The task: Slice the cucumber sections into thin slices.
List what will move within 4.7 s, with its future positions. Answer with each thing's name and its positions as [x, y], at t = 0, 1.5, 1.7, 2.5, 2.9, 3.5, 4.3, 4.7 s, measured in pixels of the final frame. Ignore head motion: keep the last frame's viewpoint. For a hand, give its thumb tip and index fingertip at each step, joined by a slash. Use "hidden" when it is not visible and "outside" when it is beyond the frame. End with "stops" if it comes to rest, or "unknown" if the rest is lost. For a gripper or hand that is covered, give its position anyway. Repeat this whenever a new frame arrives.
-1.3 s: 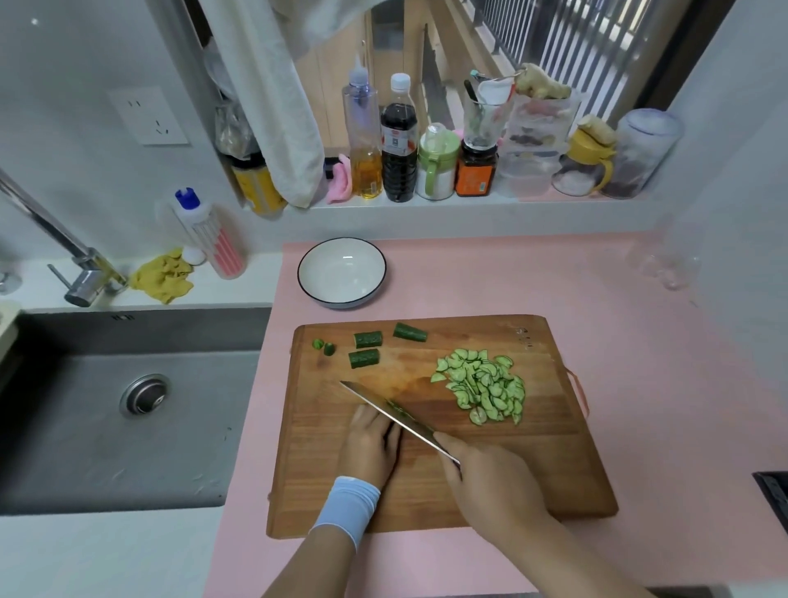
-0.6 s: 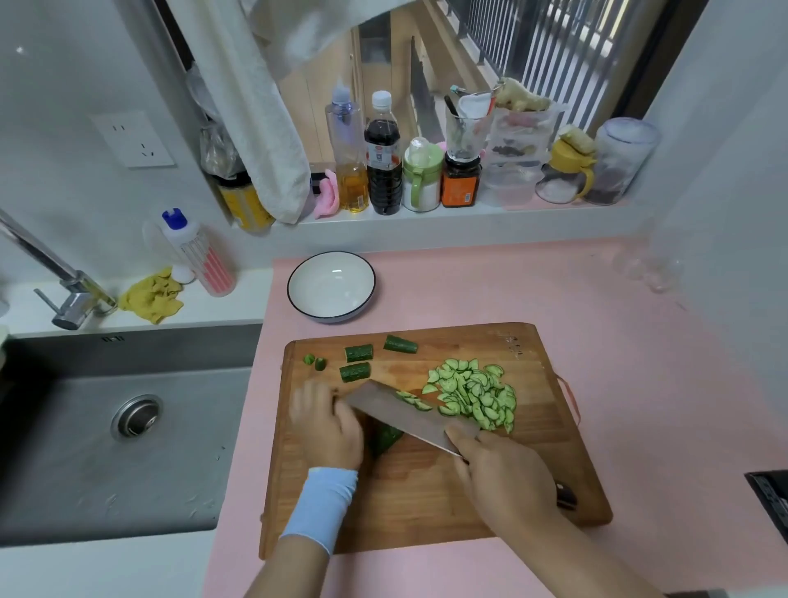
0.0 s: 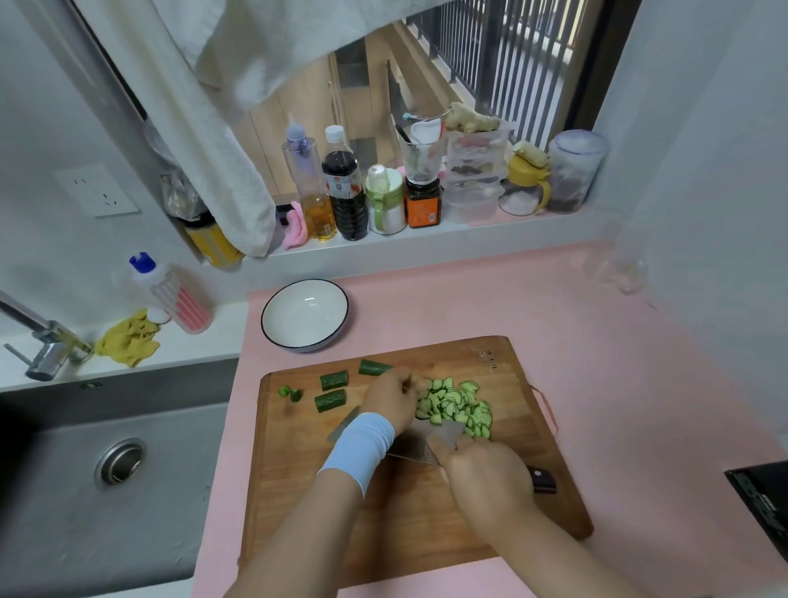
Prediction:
steel cleaver: [425, 441] [361, 464] [364, 463] [364, 464] [370, 465] [362, 464] [360, 454] [365, 473]
left hand: [410, 390]/[423, 395] [363, 469]/[367, 454] [363, 467]/[366, 456] [364, 466]/[365, 458] [363, 463]/[364, 463] [361, 466]/[363, 466] [361, 470]/[360, 469] [359, 470]/[362, 462]
right hand: [465, 515]/[448, 471] [402, 487]/[388, 456] [404, 485]/[392, 458] [398, 484]/[387, 457] [406, 488]/[393, 462] [397, 484]/[387, 459] [393, 478]/[378, 466] [401, 496]/[388, 469]

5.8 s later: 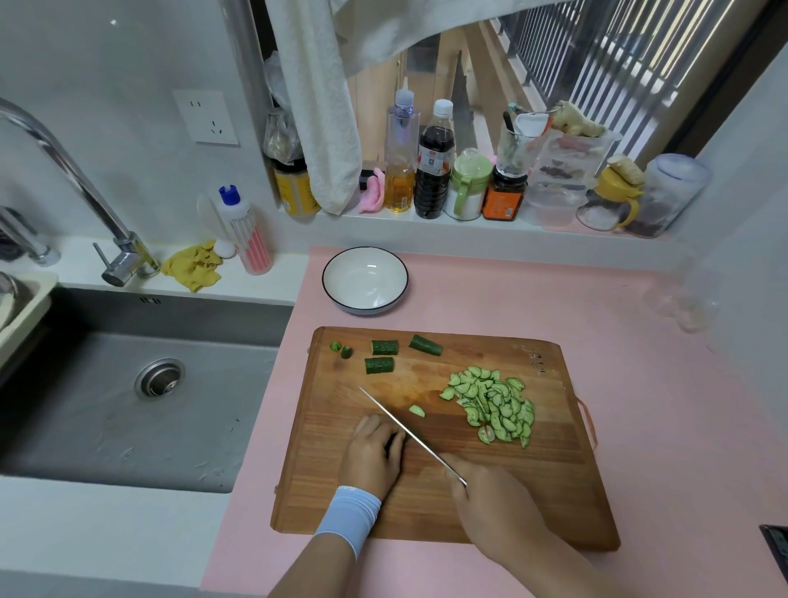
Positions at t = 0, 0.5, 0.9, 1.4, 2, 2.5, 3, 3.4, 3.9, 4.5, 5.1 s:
steel cleaver: [416, 438] [409, 424] [406, 438] [404, 428] [413, 445] [398, 429] [407, 443] [398, 432] [400, 440] [394, 429] [400, 442]
right hand: [448, 467]/[433, 445] [442, 454]/[440, 471] [444, 466]/[431, 437] [437, 457]/[425, 436] [447, 473]/[435, 449] [434, 456]/[423, 450] [444, 470]/[431, 447] [433, 457]/[421, 447] [437, 466]/[424, 443] [429, 458]/[421, 464] [434, 469]/[419, 448]

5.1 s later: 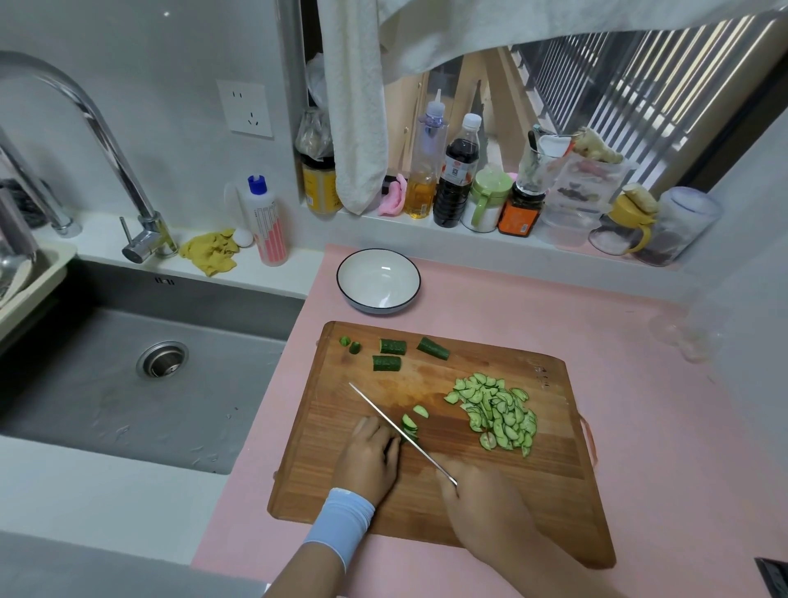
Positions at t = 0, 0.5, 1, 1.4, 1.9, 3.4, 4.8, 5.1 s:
left hand: [396, 435]/[398, 436] [391, 439]/[393, 437] [395, 438]/[397, 437] [392, 442]/[396, 440] [390, 443]/[395, 440] [391, 445]/[391, 443] [384, 447]/[388, 445] [385, 448]/[386, 446]
right hand: [438, 466]/[424, 445] [434, 460]/[420, 463] [435, 467]/[423, 444] [437, 466]/[428, 467] [430, 462]/[416, 449] [437, 470]/[433, 489] [428, 465]/[431, 489] [433, 471]/[425, 497]

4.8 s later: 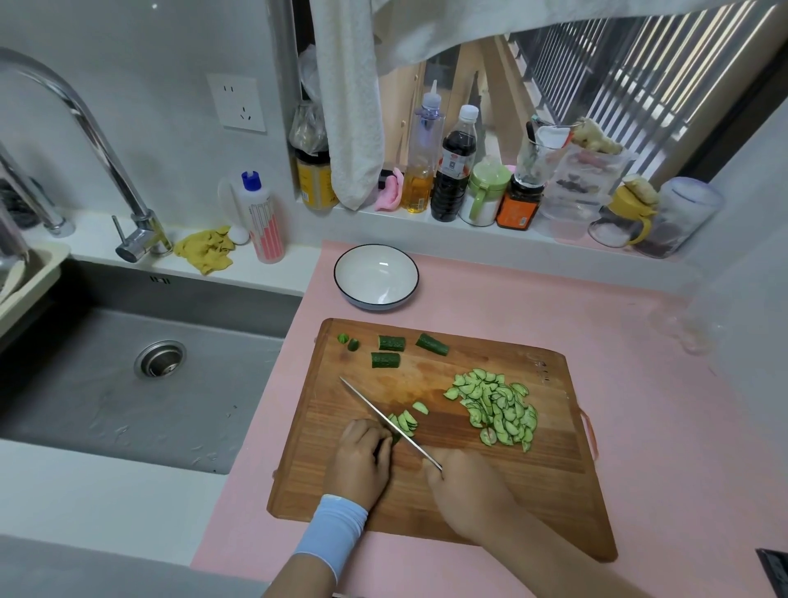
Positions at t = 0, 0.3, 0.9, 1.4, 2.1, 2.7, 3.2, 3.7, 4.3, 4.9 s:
steel cleaver: [394, 425] [398, 432] [394, 424] [402, 438] [391, 425] [401, 435] [393, 427] [405, 439] [391, 423] [399, 435]
right hand: [428, 461]/[431, 485] [433, 467]/[425, 494] [428, 460]/[437, 488] [436, 469]/[444, 502] [423, 458]/[430, 487] [436, 468]/[452, 500] [424, 460]/[428, 491] [439, 473]/[458, 505] [421, 457]/[432, 488] [434, 469]/[450, 502]

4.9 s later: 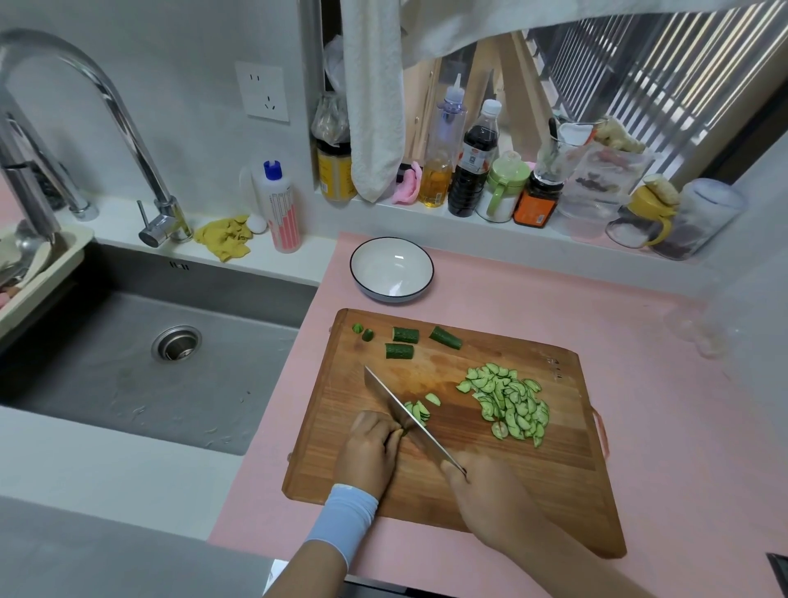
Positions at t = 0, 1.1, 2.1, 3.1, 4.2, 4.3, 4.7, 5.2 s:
steel cleaver: [414, 424] [447, 408] [495, 431] [487, 384] [484, 383] [479, 377] [457, 382] [432, 398]
dark green cucumber section: [399, 351] [399, 351] [399, 351] [399, 351] [399, 351] [404, 352] [411, 388] [416, 406]
bunch of thin cucumber slices: [420, 411] [420, 411] hidden [444, 406] hidden hidden hidden hidden
left hand: [397, 434]/[397, 432] [355, 393]/[372, 385] [453, 397]/[479, 391] [439, 421]/[429, 398] [389, 361]/[399, 344] [387, 357]/[397, 343] [412, 392]/[407, 383] [419, 408]/[421, 398]
right hand: [447, 459]/[463, 492] [488, 431]/[470, 407] [522, 442]/[502, 427] [511, 428]/[501, 442] [506, 426]/[490, 445] [499, 422]/[495, 446] [482, 418]/[467, 428] [468, 424]/[457, 399]

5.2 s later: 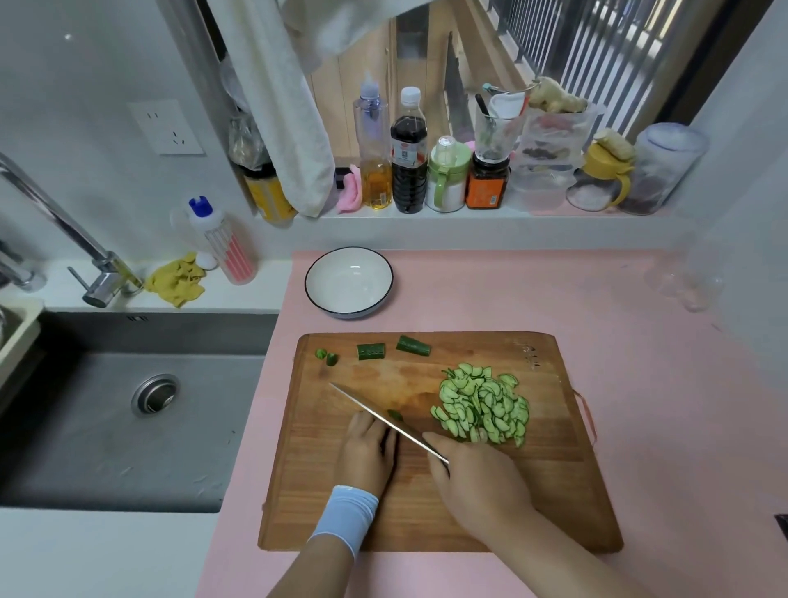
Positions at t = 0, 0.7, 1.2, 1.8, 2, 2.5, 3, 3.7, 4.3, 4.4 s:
dark green cucumber section: [390, 425] [387, 429] [389, 424] [385, 433] [384, 433] [382, 435] stops
left hand: [391, 429]/[392, 418] [390, 432]/[393, 421] [390, 430]/[393, 426] [390, 434]/[394, 424] [391, 433]/[393, 424] [388, 429]/[389, 429] [387, 435]/[391, 426] [385, 436]/[386, 429] stops
right hand: [432, 447]/[421, 419] [436, 453]/[427, 426] [428, 438]/[412, 435] [436, 463]/[427, 433] [433, 460]/[424, 433] [421, 446]/[412, 424] [427, 460]/[416, 432] [421, 453]/[411, 430] [427, 454]/[414, 456] [431, 454]/[416, 461]

